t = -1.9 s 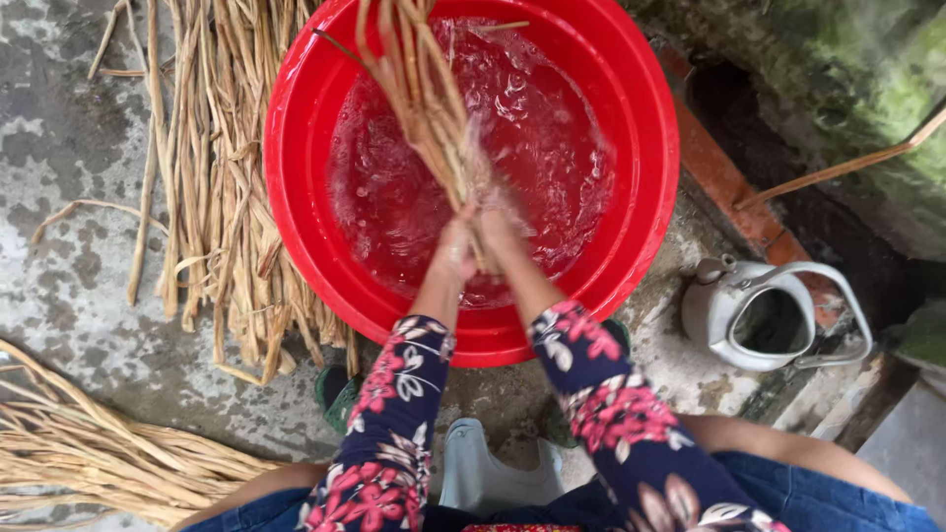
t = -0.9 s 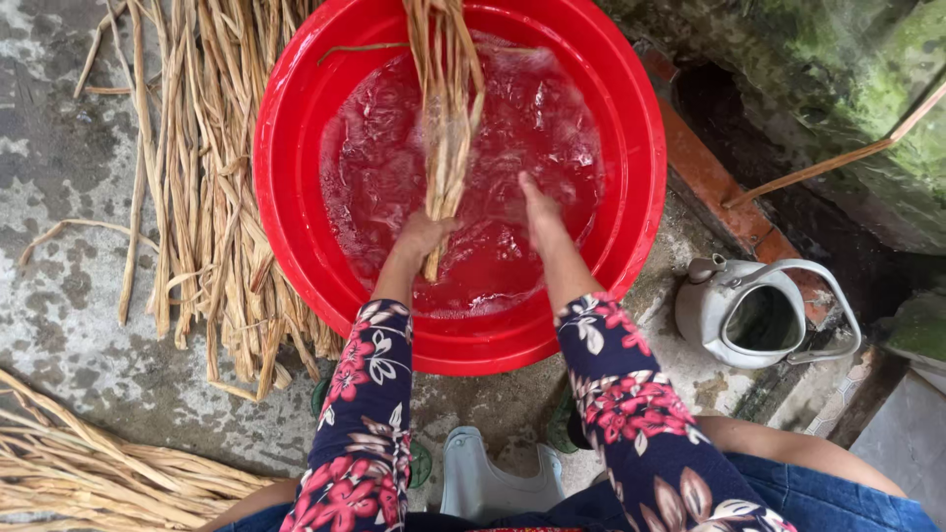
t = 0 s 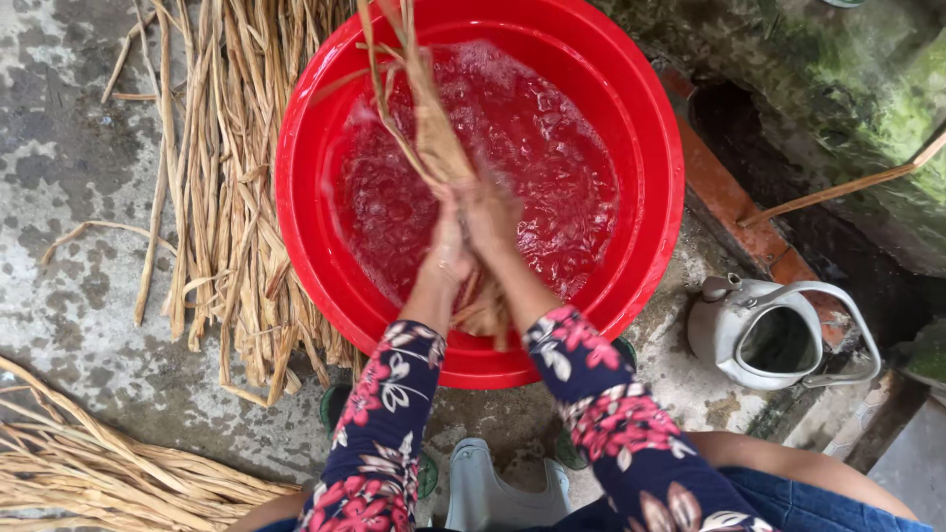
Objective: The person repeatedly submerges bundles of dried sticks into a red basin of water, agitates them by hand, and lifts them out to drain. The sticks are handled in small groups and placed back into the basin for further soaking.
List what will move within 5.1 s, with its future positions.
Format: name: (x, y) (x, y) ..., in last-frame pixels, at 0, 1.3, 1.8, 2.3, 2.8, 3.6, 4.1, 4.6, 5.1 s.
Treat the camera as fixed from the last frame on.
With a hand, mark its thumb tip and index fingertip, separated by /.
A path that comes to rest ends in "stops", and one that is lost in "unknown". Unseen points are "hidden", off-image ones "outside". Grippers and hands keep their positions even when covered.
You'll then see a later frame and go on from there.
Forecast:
first bundle of dried stalks: (443, 160) (500, 251) (476, 266) (495, 282) (527, 177) (459, 156) (465, 105) (521, 124) (524, 141)
left hand: (441, 176)/(470, 186) (469, 176)/(498, 202) (452, 177)/(492, 192) (519, 226)/(515, 219) (552, 129)/(544, 86) (475, 246)/(455, 259) (518, 135)/(529, 114) (560, 128)/(561, 99) (512, 165)/(549, 149)
right hand: (455, 172)/(480, 143) (490, 187)/(505, 169) (467, 199)/(462, 175) (557, 165)/(555, 169) (551, 67)/(540, 33) (465, 234)/(483, 253) (524, 124)/(508, 105) (546, 275)/(562, 116) (549, 261)/(554, 119)

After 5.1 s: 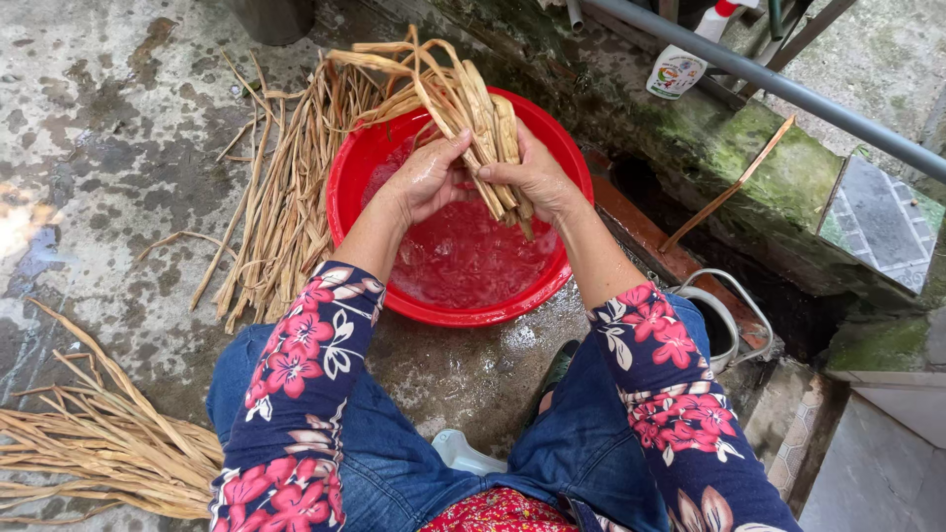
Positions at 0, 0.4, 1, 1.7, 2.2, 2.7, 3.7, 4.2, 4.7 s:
first bundle of dried stalks: (470, 118) (468, 113) (445, 134) (411, 132) (477, 156) (517, 213) (466, 191) (462, 197) (477, 217)
left hand: (464, 129)/(488, 135) (475, 172)/(490, 165) (485, 155)/(488, 155) (463, 139)/(467, 134) (510, 234)/(507, 238) (464, 289)/(455, 277) (418, 262)/(411, 237) (414, 269)/(407, 254) (493, 298)/(484, 302)
right hand: (483, 173)/(486, 113) (477, 164)/(489, 99) (461, 192)/(471, 110) (546, 123)/(502, 114) (472, 170)/(468, 173) (555, 126)/(548, 137) (519, 252)/(553, 251) (487, 247)/(502, 239) (471, 245)/(471, 249)

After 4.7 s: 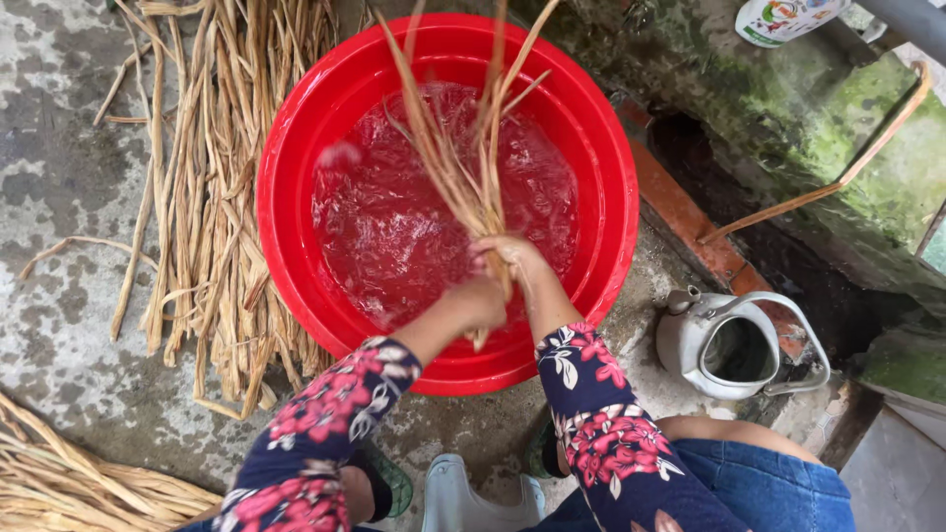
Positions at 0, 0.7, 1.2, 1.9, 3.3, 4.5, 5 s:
first bundle of dried stalks: (473, 199) (472, 202) (481, 210) (488, 185) (169, 132) (58, 523) hidden
left hand: (496, 317)/(484, 316) (386, 226)/(375, 215) (376, 252)/(365, 258) (389, 286)/(377, 263) (110, 153)/(124, 191) (168, 516)/outside (167, 508)/outside
right hand: (465, 234)/(465, 235) (452, 221)/(479, 216) (500, 254)/(512, 261) (539, 51)/(533, 52) (685, 72)/(656, 60) unknown

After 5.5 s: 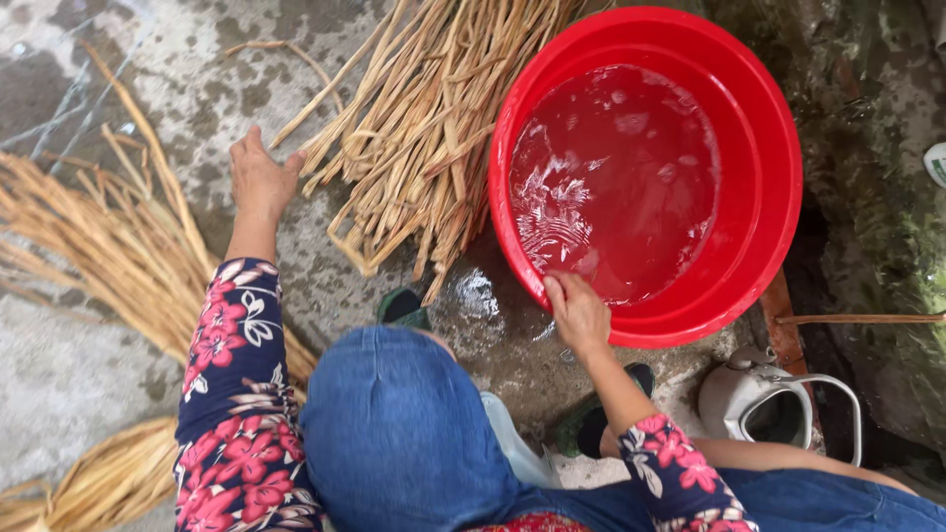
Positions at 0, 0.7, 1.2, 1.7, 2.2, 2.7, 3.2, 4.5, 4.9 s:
second bundle of dried stalks: hidden (388, 64) (393, 50) (375, 33) (355, 2) (446, 35) (577, 124) (579, 125) (618, 166)
left hand: (304, 158)/(251, 128) (394, 116)/(340, 105) (378, 117)/(359, 106) (358, 128)/(357, 104) (343, 119)/(340, 83) (519, 58)/outside (607, 233)/(605, 210) (579, 238)/(571, 239) (601, 259)/(587, 241)
right hand: (548, 281)/(551, 275) (545, 291)/(551, 283) (543, 288)/(550, 283) (541, 273)/(549, 276) (542, 266)/(547, 264) (585, 238)/(541, 224) (620, 271)/(583, 254) (660, 210)/(667, 214) (597, 220)/(594, 221)

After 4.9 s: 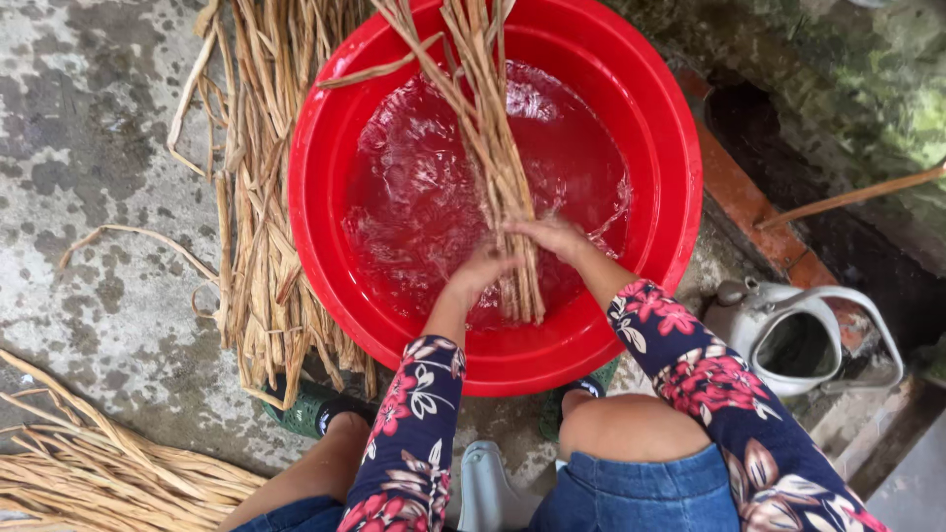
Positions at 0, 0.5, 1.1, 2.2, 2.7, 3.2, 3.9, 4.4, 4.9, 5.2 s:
second bundle of dried stalks: (492, 148) (413, 171) (451, 163) (460, 160) (446, 167) (529, 180) (414, 180) (365, 179) (276, 161) (243, 174)
left hand: (523, 257)/(508, 235) (458, 209)/(494, 210) (444, 222)/(479, 224) (506, 231)/(499, 229) (504, 235)/(503, 240) (525, 287)/(524, 278) (312, 245)/(308, 192) (287, 246)/(286, 213) (187, 190)/(193, 152) (184, 236)/(188, 220)
right hand: (496, 222)/(502, 214) (461, 218)/(476, 189) (508, 206)/(519, 228) (546, 199)/(547, 194) (494, 246)/(495, 245) (511, 218)/(522, 186) (586, 137)/(568, 162) (560, 173)/(567, 154) (563, 204)/(561, 209) (676, 180)/(667, 180)

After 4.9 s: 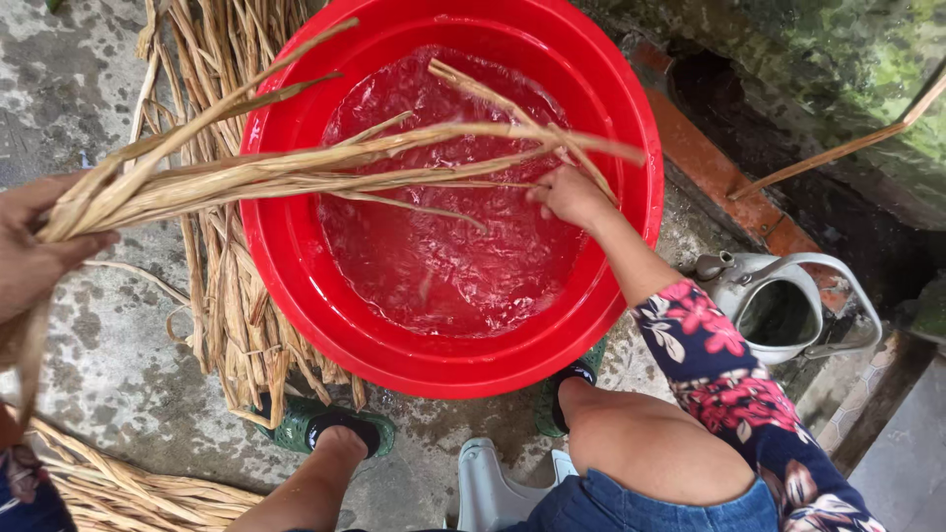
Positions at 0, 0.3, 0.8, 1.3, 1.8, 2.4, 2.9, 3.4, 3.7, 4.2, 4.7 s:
second bundle of dried stalks: (222, 180) (191, 197) (87, 134) outside (461, 149) (245, 101) (292, 123) (271, 110) stops
single long bent dried stalk: hidden (648, 136) (700, 114) hidden hidden (578, 126) (555, 168) (375, 148) (422, 117) (569, 111) (828, 81)
left hand: (125, 223)/(127, 182) (132, 269)/(135, 252) (130, 301)/(137, 316) outside/(10, 159) (395, 241)/(399, 216) (274, 156)/(272, 151) (323, 180)/(286, 141) (288, 66)/(323, 82) (174, 28)/(209, 35) (241, 85)/(265, 85) (254, 112)/(272, 104)
right hand: (532, 192)/(531, 198) (638, 159)/(630, 160) (786, 145)/(803, 116) (483, 137)/(504, 81) (425, 276)/(419, 262) (619, 105)/(613, 98) (637, 178)/(628, 162) (451, 210)/(443, 151) (579, 183)/(575, 159) (772, 170)/(774, 167) (870, 172)/(865, 157)

